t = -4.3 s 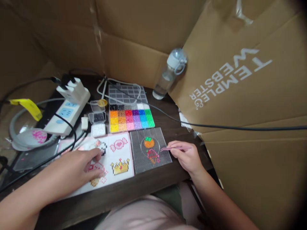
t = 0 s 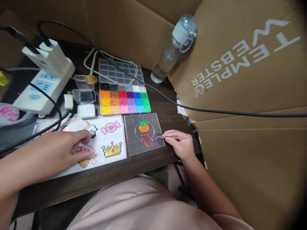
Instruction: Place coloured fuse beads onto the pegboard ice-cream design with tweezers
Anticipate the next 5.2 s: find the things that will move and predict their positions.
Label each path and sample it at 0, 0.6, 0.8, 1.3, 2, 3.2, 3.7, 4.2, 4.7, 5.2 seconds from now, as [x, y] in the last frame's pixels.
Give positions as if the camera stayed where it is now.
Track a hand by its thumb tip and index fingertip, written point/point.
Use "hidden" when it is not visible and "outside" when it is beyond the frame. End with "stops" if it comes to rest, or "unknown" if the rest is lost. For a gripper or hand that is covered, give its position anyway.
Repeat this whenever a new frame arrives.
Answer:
pink tweezers: [170, 137] [171, 137] [171, 137] [168, 142] [167, 142] [167, 142] [168, 135] [152, 85] [148, 86] [149, 89]
right hand: [165, 138]/[165, 138] [166, 138]/[165, 140] [166, 138]/[165, 139] [163, 143]/[163, 144] [162, 143]/[161, 145] [162, 143]/[161, 144] [167, 135]/[167, 134] [145, 85]/[146, 86] [143, 85]/[143, 86] [145, 87]/[145, 89]

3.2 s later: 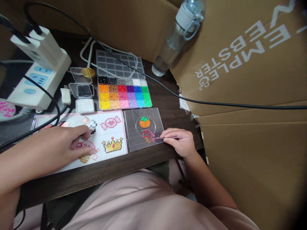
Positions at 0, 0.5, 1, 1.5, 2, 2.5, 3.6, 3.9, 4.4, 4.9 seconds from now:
pink tweezers: [169, 137] [170, 130] [154, 78] [149, 79] [150, 82] stops
right hand: [164, 139]/[163, 140] [169, 131]/[169, 129] [146, 78]/[147, 79] [144, 78]/[144, 79] stops

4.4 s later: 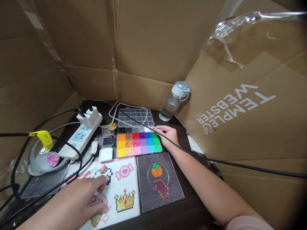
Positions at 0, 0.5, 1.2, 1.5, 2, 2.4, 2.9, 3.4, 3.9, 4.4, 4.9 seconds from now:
pink tweezers: [158, 130] [159, 130] [158, 130] [158, 130] [158, 130] [158, 130] [158, 129] [165, 127] [181, 166] [184, 193] [185, 195]
left hand: [104, 202]/[102, 198] [105, 203]/[102, 199] [105, 203]/[102, 198] [104, 203]/[101, 198] [105, 203]/[103, 197] [104, 202]/[104, 194] [105, 203]/[104, 196] [103, 203]/[102, 197] [104, 197]/[101, 191] [108, 197]/[99, 193] [107, 197]/[99, 191]
right hand: [154, 129]/[153, 129] [153, 129]/[154, 130] [153, 129]/[154, 130] [153, 129]/[154, 129] [153, 128]/[154, 129] [153, 129]/[153, 130] [153, 129]/[153, 130] [159, 126]/[158, 127] [179, 168]/[179, 167] [181, 193]/[181, 196] [180, 196]/[179, 199]

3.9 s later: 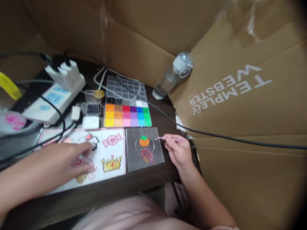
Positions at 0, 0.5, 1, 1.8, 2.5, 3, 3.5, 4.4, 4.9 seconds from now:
pink tweezers: [167, 138] [166, 159] [166, 160] [166, 159] [151, 105] [150, 105] [148, 104] [149, 105] [153, 104]
right hand: [166, 140]/[166, 139] [163, 159]/[163, 161] [162, 161]/[161, 163] [162, 161]/[162, 162] [145, 104]/[146, 104] [144, 103]/[144, 103] [141, 103]/[142, 103] [142, 103]/[143, 104] [148, 103]/[148, 103]

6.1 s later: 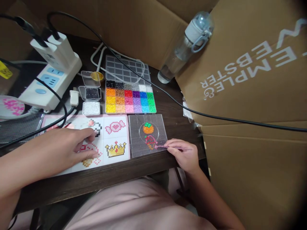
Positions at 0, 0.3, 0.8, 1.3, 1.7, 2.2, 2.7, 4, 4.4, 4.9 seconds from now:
pink tweezers: [172, 147] [172, 147] [171, 143] [159, 87] [153, 86] [153, 87] [152, 87] [154, 88] [156, 85] [166, 91]
right hand: [168, 147]/[166, 149] [167, 147]/[166, 149] [169, 143]/[169, 143] [153, 84]/[154, 86] [145, 84]/[146, 85] [144, 85]/[146, 86] [144, 85]/[145, 86] [146, 86]/[146, 88] [148, 83]/[148, 85] [163, 89]/[162, 92]

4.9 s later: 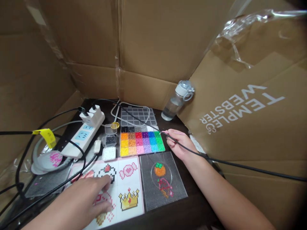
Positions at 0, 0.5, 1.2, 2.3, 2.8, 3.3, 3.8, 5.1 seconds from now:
pink tweezers: [170, 134] [193, 187] [190, 195] [190, 194] [189, 193] [189, 194] stops
left hand: [108, 200]/[105, 197] [109, 191]/[102, 193] [109, 193]/[103, 191] [110, 199]/[103, 193] stops
right hand: [168, 132]/[168, 134] [189, 187]/[190, 188] [185, 193]/[184, 197] stops

